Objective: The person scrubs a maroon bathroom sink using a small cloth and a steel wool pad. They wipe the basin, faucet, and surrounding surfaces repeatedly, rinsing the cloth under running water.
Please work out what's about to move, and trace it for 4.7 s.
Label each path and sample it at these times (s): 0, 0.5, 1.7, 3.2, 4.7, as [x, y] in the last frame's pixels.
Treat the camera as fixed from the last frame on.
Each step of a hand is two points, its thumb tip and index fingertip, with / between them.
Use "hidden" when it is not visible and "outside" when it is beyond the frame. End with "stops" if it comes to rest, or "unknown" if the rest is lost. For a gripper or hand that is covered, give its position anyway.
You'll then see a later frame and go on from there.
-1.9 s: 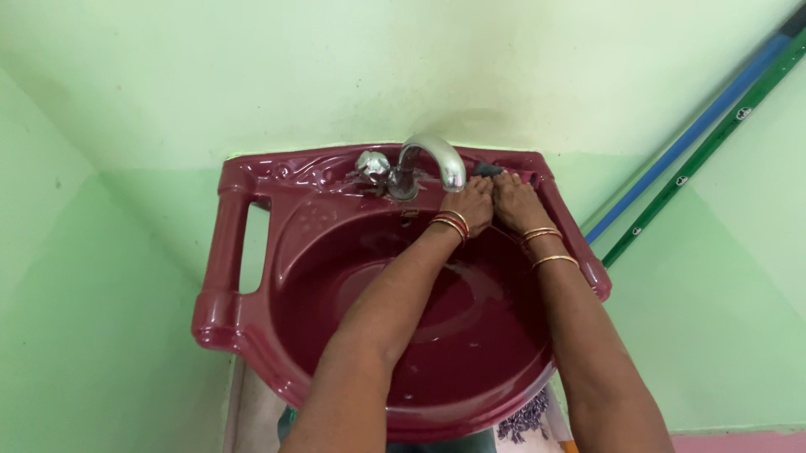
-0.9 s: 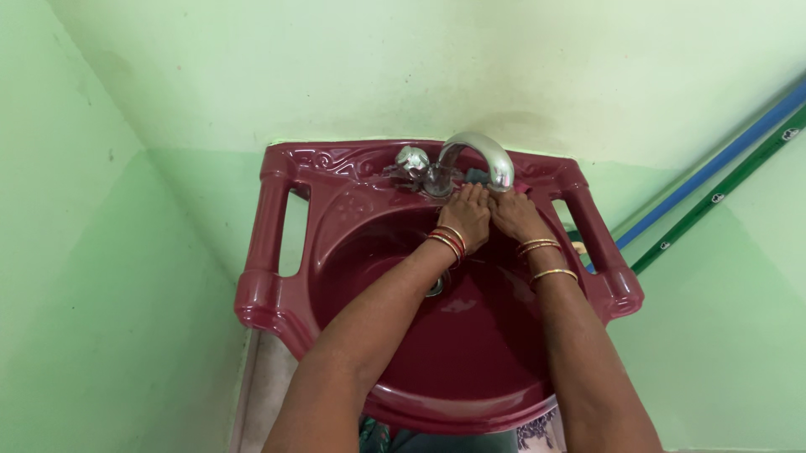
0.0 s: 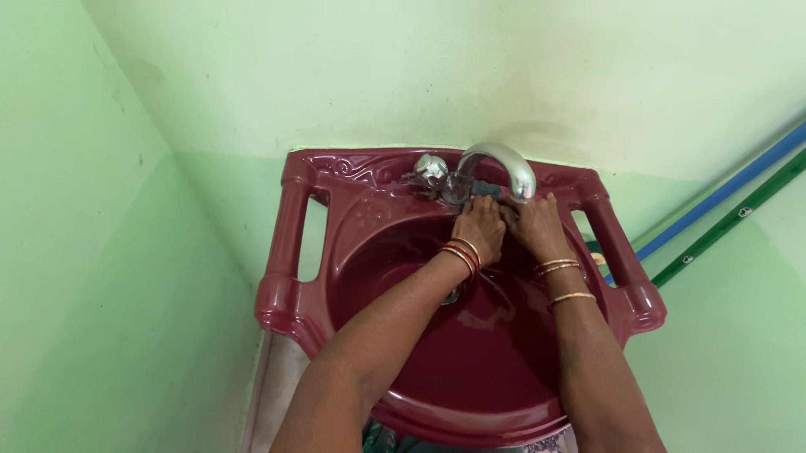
pink and dark grey cloth: [495, 193] [488, 191] [484, 192] [521, 177] [501, 141]
left hand: [494, 246]/[490, 217] [497, 235]/[494, 218] [491, 236]/[486, 224] [488, 212]/[482, 193] [491, 222]/[486, 218]
right hand: [503, 209]/[502, 193] [500, 213]/[486, 191] [494, 218]/[481, 195] [496, 211]/[485, 186] [488, 194]/[469, 174]

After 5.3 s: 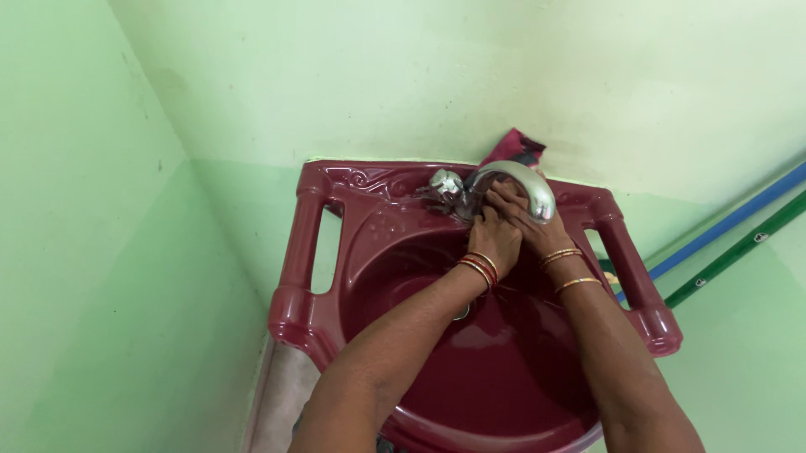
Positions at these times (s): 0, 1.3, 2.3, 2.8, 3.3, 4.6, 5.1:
pink and dark grey cloth: [514, 156] [536, 175] [536, 176] [554, 179] [609, 191] [478, 213] [444, 208]
left hand: [510, 240]/[502, 238] [510, 243]/[503, 230] [506, 235]/[499, 226] [526, 236]/[525, 206] [571, 227]/[576, 206] [441, 228]/[439, 226] [427, 227]/[435, 207]
right hand: [504, 214]/[490, 193] [506, 223]/[496, 190] [504, 219]/[503, 185] [533, 204]/[533, 174] [582, 213]/[589, 185] [461, 233]/[457, 220] [438, 235]/[440, 215]

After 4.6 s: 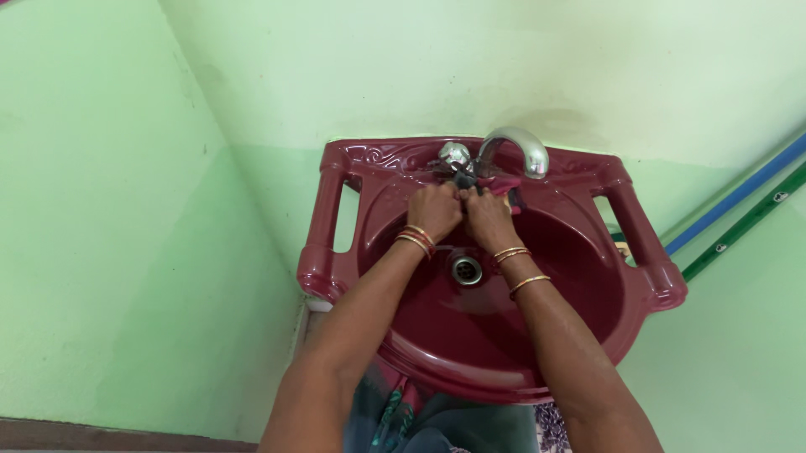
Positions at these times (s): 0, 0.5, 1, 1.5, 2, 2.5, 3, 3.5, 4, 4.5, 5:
pink and dark grey cloth: [489, 187] [455, 182] [445, 179] [432, 178] [427, 172] [439, 178] [416, 172] [425, 174] [419, 176] stops
left hand: [453, 203]/[451, 201] [439, 200]/[446, 182] [439, 195]/[443, 183] [433, 193]/[424, 199] [434, 189]/[433, 174] [439, 194]/[434, 195] [425, 191]/[422, 187] [433, 193]/[431, 177] [423, 194]/[418, 197] [420, 188]/[418, 181] [423, 198]/[419, 198]
right hand: [473, 208]/[470, 196] [449, 207]/[452, 189] [474, 226]/[458, 180] [463, 229]/[440, 182] [460, 219]/[447, 175] [472, 216]/[461, 186] [447, 215]/[431, 175] [452, 219]/[442, 177] [454, 216]/[436, 183] [432, 208]/[424, 171] [440, 222]/[426, 182]

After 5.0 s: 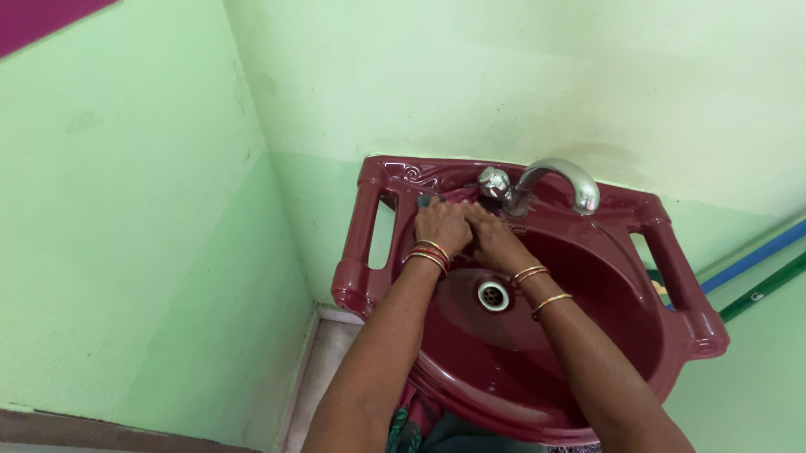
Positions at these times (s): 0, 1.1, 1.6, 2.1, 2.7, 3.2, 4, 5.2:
pink and dark grey cloth: [451, 199] [447, 182] [446, 187] [455, 155] [449, 166] [427, 178] [422, 170] [406, 152]
left hand: [459, 221]/[454, 220] [458, 208]/[457, 185] [459, 210]/[451, 200] [458, 191]/[471, 161] [449, 194]/[451, 168] [434, 209]/[427, 182] [425, 198]/[419, 174] [408, 178]/[405, 153]
right hand: [473, 246]/[462, 205] [460, 212]/[465, 184] [464, 214]/[459, 189] [460, 203]/[477, 168] [455, 206]/[464, 173] [437, 210]/[435, 184] [435, 205]/[429, 176] [417, 178]/[414, 154]

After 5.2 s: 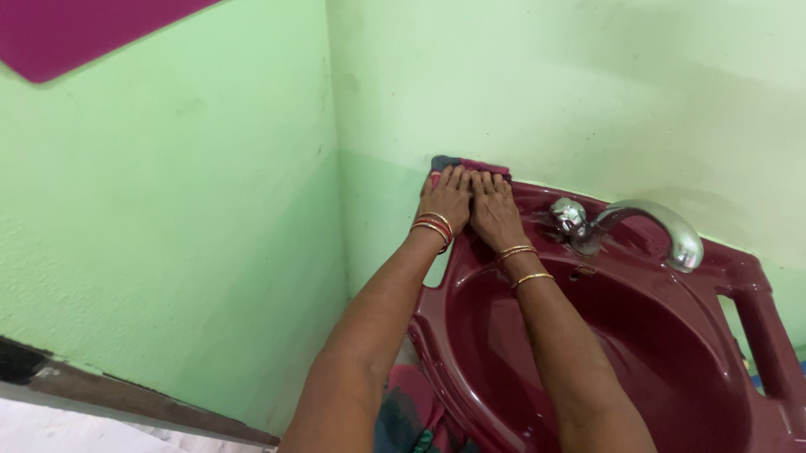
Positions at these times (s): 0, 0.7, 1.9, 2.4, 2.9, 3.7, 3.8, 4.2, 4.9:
pink and dark grey cloth: [469, 170] [504, 174] [439, 181] [441, 187] [438, 186] [429, 188] [422, 192] [420, 217] [415, 224]
left hand: [466, 196]/[467, 171] [499, 197]/[500, 177] [441, 200]/[444, 184] [446, 215]/[446, 194] [441, 212]/[440, 190] [427, 194]/[432, 188] [421, 205]/[427, 199] [417, 223]/[421, 219] [410, 229]/[418, 215]
right hand: [476, 197]/[476, 173] [505, 201]/[507, 179] [446, 209]/[450, 181] [450, 224]/[454, 199] [446, 221]/[450, 197] [428, 201]/[423, 181] [424, 207]/[419, 190] [421, 222]/[414, 206] [412, 227]/[408, 215]

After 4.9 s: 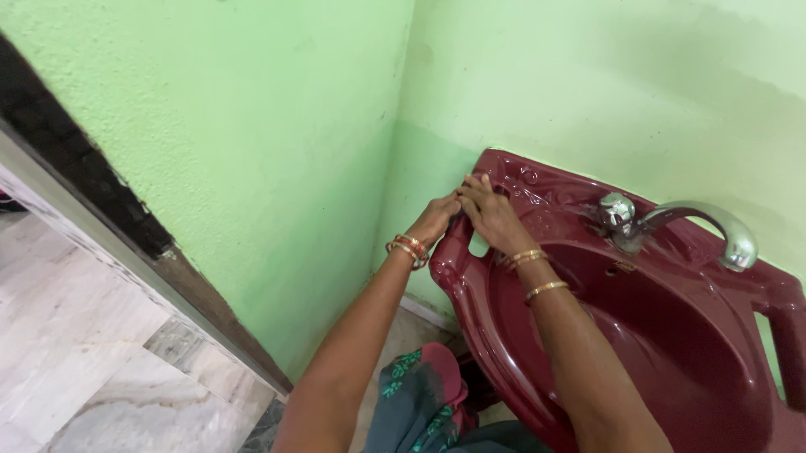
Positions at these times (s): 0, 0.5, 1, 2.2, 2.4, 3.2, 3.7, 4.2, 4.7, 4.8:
pink and dark grey cloth: [465, 199] [465, 201] [477, 174] [473, 201] [479, 184] [451, 221] [440, 243] [446, 247] [454, 274] [449, 265]
left hand: [457, 204]/[465, 193] [462, 205]/[464, 207] [470, 183]/[470, 169] [465, 206]/[469, 189] [470, 191]/[473, 175] [439, 224]/[453, 228] [430, 246]/[441, 252] [444, 278]/[433, 253] [454, 308]/[436, 278] [445, 300]/[430, 271]
right hand: [465, 200]/[461, 189] [468, 203]/[463, 189] [477, 182]/[484, 162] [474, 210]/[481, 190] [478, 193]/[485, 173] [454, 222]/[452, 222] [429, 243]/[434, 242] [438, 288]/[429, 265] [462, 312]/[450, 287] [453, 305]/[440, 280]

